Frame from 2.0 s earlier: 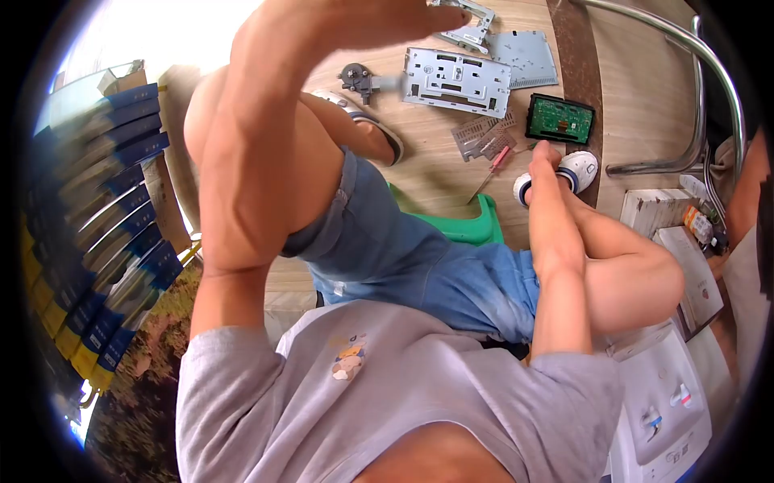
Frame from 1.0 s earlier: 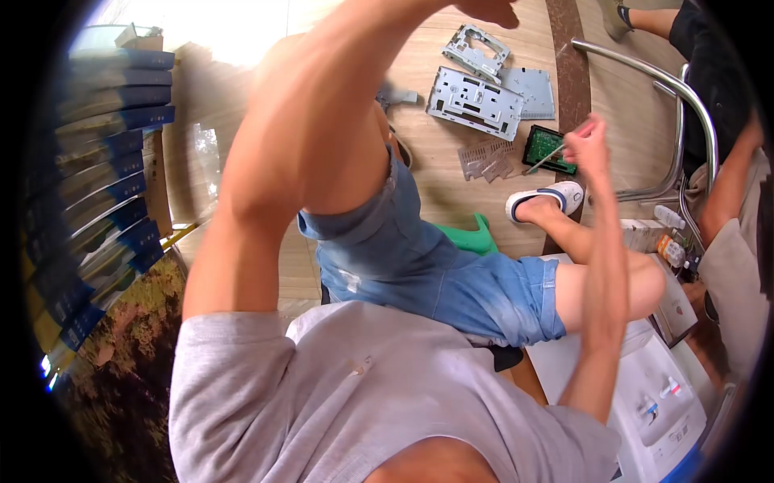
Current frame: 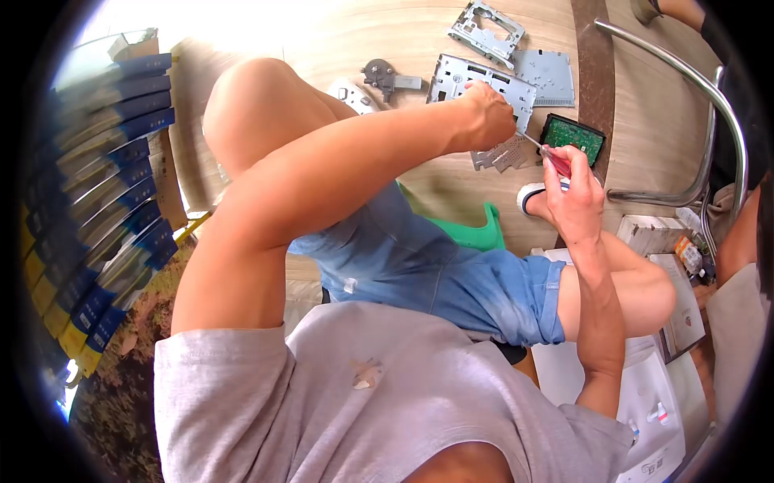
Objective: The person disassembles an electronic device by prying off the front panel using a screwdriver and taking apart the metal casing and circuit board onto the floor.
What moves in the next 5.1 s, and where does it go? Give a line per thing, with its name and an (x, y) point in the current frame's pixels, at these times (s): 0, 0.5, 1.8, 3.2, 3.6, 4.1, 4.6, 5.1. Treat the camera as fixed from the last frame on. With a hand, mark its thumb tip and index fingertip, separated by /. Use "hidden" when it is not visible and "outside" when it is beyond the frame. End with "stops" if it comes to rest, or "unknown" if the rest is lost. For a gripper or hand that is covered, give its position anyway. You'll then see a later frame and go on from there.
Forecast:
red-handled screwdriver: (548, 153) (561, 152) (580, 157) hidden hidden hidden hidden hidden
left hand: (484, 139)/(489, 132) (471, 154)/(475, 144) (469, 141)/(471, 140) (503, 126)/(508, 117) (516, 137)/(519, 125) (513, 138)/(519, 132) (514, 139)/(511, 133) (515, 135)/(517, 129)
right hand: (551, 164)/(562, 149) (549, 162)/(559, 149) (540, 159)/(554, 159) (537, 161)/(539, 141) (530, 157)/(532, 139) (531, 159)/(540, 128) (536, 166)/(540, 149) (533, 162)/(540, 139)

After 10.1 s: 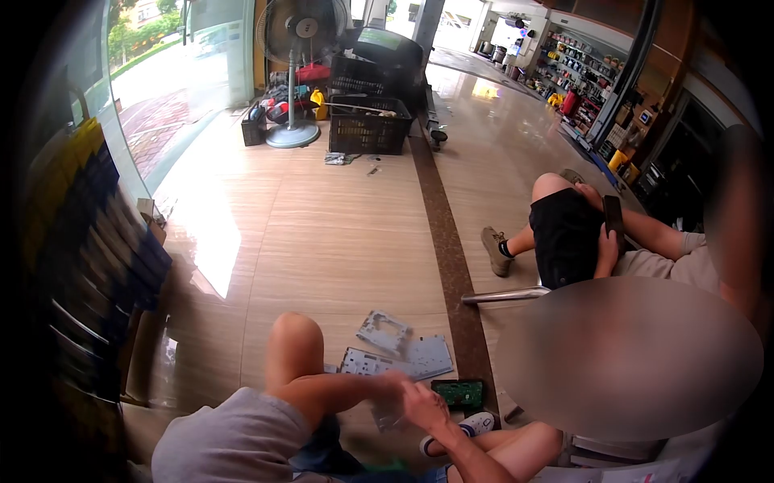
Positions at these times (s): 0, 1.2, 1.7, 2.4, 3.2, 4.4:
right hand: (407, 395)/(404, 385) (435, 377)/(433, 368) (434, 378)/(432, 369) (431, 378)/(429, 368) (430, 380)/(428, 371) (442, 385)/(444, 377)

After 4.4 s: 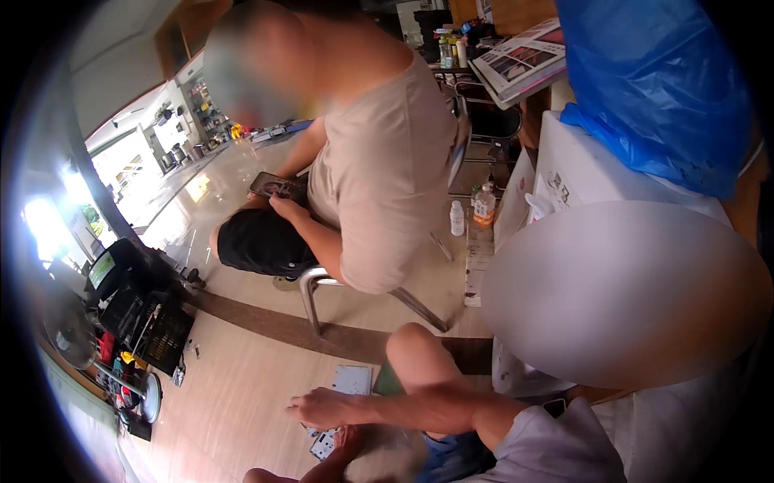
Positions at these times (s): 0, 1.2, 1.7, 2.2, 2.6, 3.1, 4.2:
right hand: (307, 418)/(300, 413) (295, 412)/(284, 404) (300, 404)/(289, 394) (291, 400)/(281, 395) (290, 404)/(279, 401) (293, 401)/(283, 397) (297, 405)/(289, 402)

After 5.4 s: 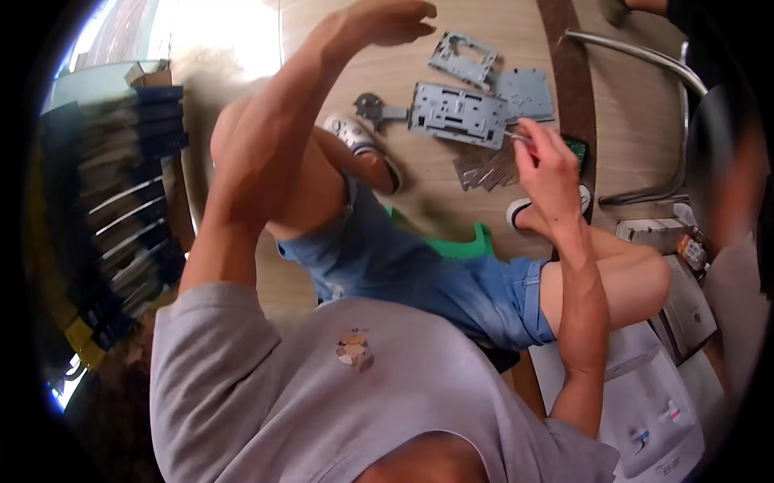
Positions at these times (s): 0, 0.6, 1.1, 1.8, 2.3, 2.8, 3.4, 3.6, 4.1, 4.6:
red-handled screwdriver: (522, 138) (515, 146) (505, 144) (506, 146) (505, 146) (498, 147) (503, 157) (495, 173) hidden hidden
left hand: (433, 34)/(431, 22) (442, 43)/(432, 37) (434, 42)/(425, 37) (436, 43)/(431, 39) (439, 42)/(431, 39) (441, 44)/(432, 39) (448, 64)/(444, 53) (443, 75)/(437, 62) (449, 67)/(449, 53) unknown
right hand: (524, 143)/(523, 123) (521, 155)/(518, 139) (518, 156)/(515, 143) (519, 157)/(516, 146) (517, 157)/(514, 146) (505, 159)/(505, 149) (511, 176)/(498, 152) (506, 173)/(499, 158) (498, 169)/(489, 151) (500, 176)/(499, 158)

